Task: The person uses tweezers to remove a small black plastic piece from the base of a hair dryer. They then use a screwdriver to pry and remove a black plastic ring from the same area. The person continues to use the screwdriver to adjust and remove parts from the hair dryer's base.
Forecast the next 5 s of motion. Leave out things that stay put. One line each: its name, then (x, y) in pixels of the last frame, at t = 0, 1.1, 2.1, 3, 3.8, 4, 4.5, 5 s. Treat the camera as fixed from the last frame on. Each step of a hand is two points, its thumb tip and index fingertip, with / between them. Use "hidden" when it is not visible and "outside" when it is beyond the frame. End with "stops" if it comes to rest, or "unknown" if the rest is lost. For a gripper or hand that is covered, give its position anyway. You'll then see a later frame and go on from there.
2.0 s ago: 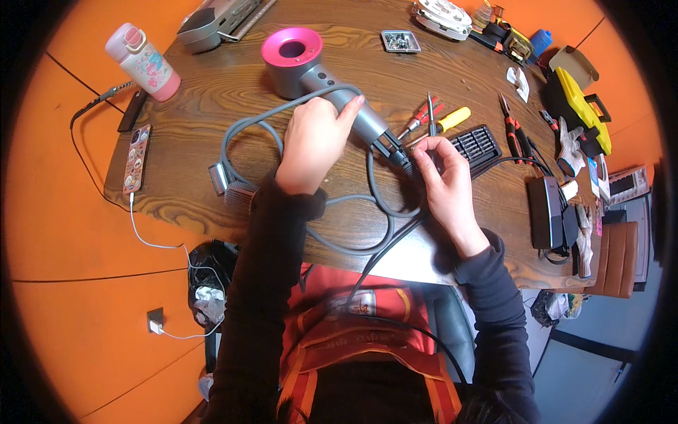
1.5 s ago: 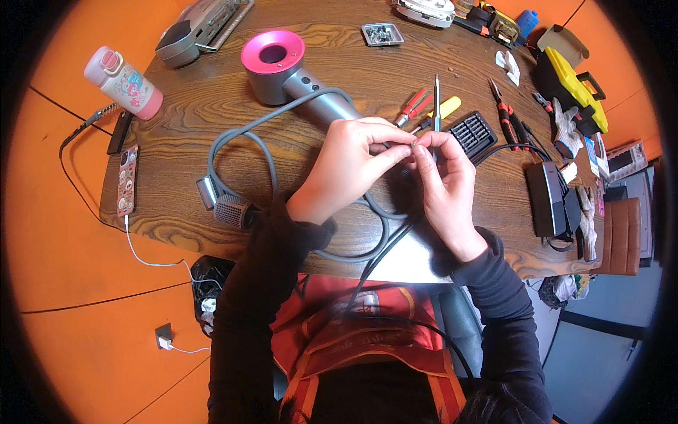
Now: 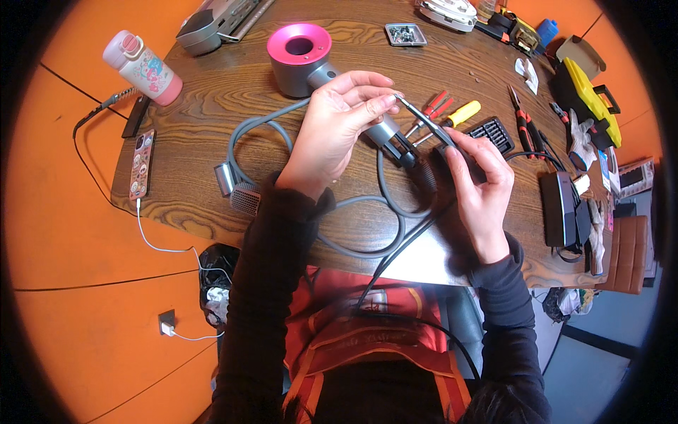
gray precision screwdriver: (439, 130) (434, 132) (446, 114) (447, 114) (450, 110) (450, 111) (446, 112) (444, 128)
left hand: (386, 97)/(387, 81) (371, 82)/(374, 74) (349, 271)/(344, 258) (344, 255)/(342, 252) (323, 261)/(330, 245) (320, 267)/(325, 253) (340, 248)/(339, 238) (392, 83)/(388, 78)
right hand: (449, 151)/(449, 130) (443, 153)/(444, 133) (446, 135)/(445, 120) (449, 136)/(447, 122) (453, 136)/(450, 123) (454, 135)/(451, 121) (450, 138)/(449, 124) (446, 152)/(449, 138)

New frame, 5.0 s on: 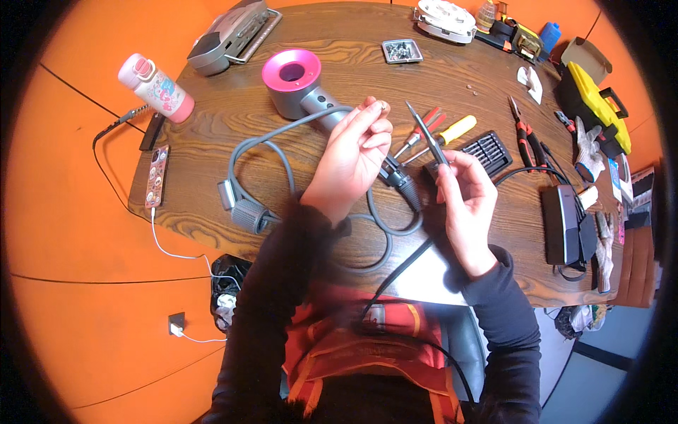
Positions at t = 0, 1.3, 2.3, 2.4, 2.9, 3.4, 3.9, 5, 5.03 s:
gray and pink hair dryer: (324, 108) (324, 108) (331, 113) (329, 113) (325, 108) (322, 107) (343, 112) (351, 113) (351, 113)
gray precision screwdriver: (433, 145) (420, 156) (457, 138) (451, 141) (426, 165) (423, 165) (438, 156) (437, 168) (436, 168)
tiny silver screw: (386, 107) (385, 113) (424, 92) (417, 98) (378, 129) (375, 130) (394, 117) hidden hidden
left hand: (377, 104)/(374, 99) (374, 109)/(363, 97) (320, 83)/(334, 99) (316, 80)/(333, 97) (301, 75)/(334, 92) (297, 73)/(331, 88) (330, 89)/(353, 93) (351, 96)/(365, 95) (351, 96)/(365, 95)
right hand: (436, 170)/(438, 156) (430, 176)/(425, 164) (464, 167)/(461, 154) (461, 170)/(460, 157) (439, 186)/(439, 172) (437, 188)/(436, 172) (450, 181)/(450, 166) (448, 184)/(450, 174) (448, 183)/(450, 174)

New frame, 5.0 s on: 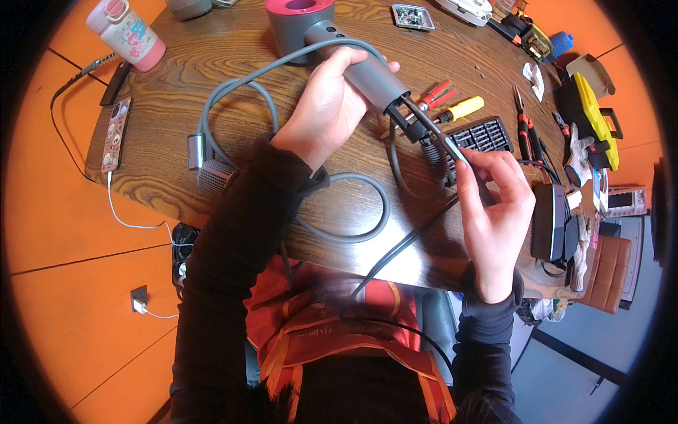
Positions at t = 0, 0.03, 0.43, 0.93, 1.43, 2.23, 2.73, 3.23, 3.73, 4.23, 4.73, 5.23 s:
left hand: (360, 50)/(374, 52) (360, 50)/(374, 52) (360, 50)/(373, 51) (359, 50)/(374, 49) (360, 52)/(371, 51) (362, 53)/(372, 53) (362, 53)/(371, 53) (369, 53)/(375, 55) (371, 53)/(375, 55) (370, 54)/(373, 55) (373, 55)/(374, 57) (376, 56)/(380, 57)
right hand: (461, 165)/(464, 155) (461, 165)/(464, 155) (460, 162)/(464, 155) (457, 161)/(464, 148) (447, 169)/(458, 150) (448, 160)/(456, 158) (443, 158)/(451, 153) (453, 168)/(451, 145) (459, 170)/(460, 148) (452, 164)/(456, 141) (461, 172)/(456, 155) (449, 183)/(453, 145)

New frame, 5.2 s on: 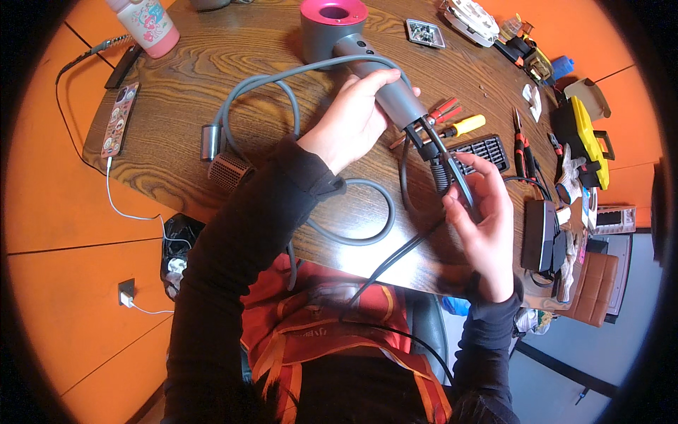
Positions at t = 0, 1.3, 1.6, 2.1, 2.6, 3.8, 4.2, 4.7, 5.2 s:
gray precision screwdriver: (451, 164) (452, 162) (458, 176) (454, 174) (445, 174) (450, 191) (453, 182) (451, 179) (449, 171)
left hand: (392, 69)/(394, 70) (405, 75)/(402, 75) (404, 76)/(398, 77) (402, 79)/(397, 79) (405, 82)/(403, 82) (406, 86)/(403, 84) (411, 92)/(405, 87) (408, 88)/(405, 87) (402, 80)/(401, 83)
right hand: (450, 193)/(457, 159) (462, 175)/(462, 174) (457, 194)/(461, 164) (460, 187)/(453, 173) (454, 224)/(454, 184) (450, 217)/(462, 198) (467, 205)/(462, 206) (457, 211)/(463, 189) (458, 189)/(451, 173)

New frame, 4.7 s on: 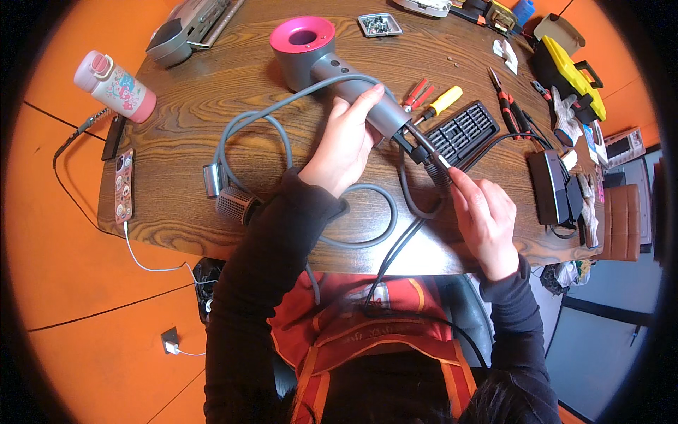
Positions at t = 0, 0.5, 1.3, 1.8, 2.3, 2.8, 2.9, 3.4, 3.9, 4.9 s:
gray and pink hair dryer: (352, 90) (342, 88) (336, 90) (334, 89) (329, 78) (339, 71) (340, 72) (332, 64) (312, 68) (324, 78)
gray precision screwdriver: (440, 159) (437, 152) (426, 148) (434, 140) (489, 108) (426, 78) (433, 71) (436, 67) (369, 151) (493, 105)
left hand: (373, 85)/(372, 84) (365, 80)/(366, 82) (351, 80)/(356, 79) (346, 80)/(351, 77) (341, 68)/(349, 68) (330, 66)/(363, 66) (331, 66)/(369, 63) (341, 69)/(365, 49) (324, 56)/(349, 64) (287, 59)/(338, 76)
right hand: (455, 189)/(453, 166) (449, 167)/(440, 153) (454, 182)/(436, 149) (454, 144)/(435, 137) (499, 124)/(481, 147) (417, 98)/(394, 113) (411, 103)/(393, 108) (423, 139)/(451, 124) (398, 159)/(407, 140) (497, 112)/(502, 112)

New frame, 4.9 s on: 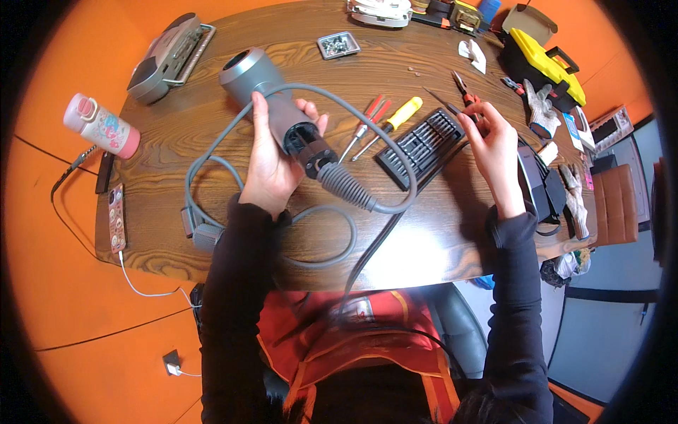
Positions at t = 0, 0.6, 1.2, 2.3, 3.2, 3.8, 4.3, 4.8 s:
gray and pink hair dryer: (280, 109) (284, 112) (295, 116) (302, 126) (284, 120) (268, 116) stops
gray precision screwdriver: (456, 110) (401, 82) (354, 72) (349, 96) (341, 110) (344, 133) stops
tiny silver screw: hidden hidden (343, 99) (334, 119) (311, 113) (296, 109) (299, 111) (302, 114)
left hand: (245, 96)/(293, 105) (263, 94)/(302, 108) (313, 108)/(331, 108) (327, 120)/(335, 124) (298, 109)/(309, 111) (285, 109)/(295, 109) (291, 109)/(293, 110) (295, 110)/(294, 113)
right hand: (460, 116)/(466, 116) (398, 99)/(396, 93) (353, 95)/(349, 97) (337, 117)/(334, 117) (364, 129)/(360, 109) (363, 147)/(359, 131) stops

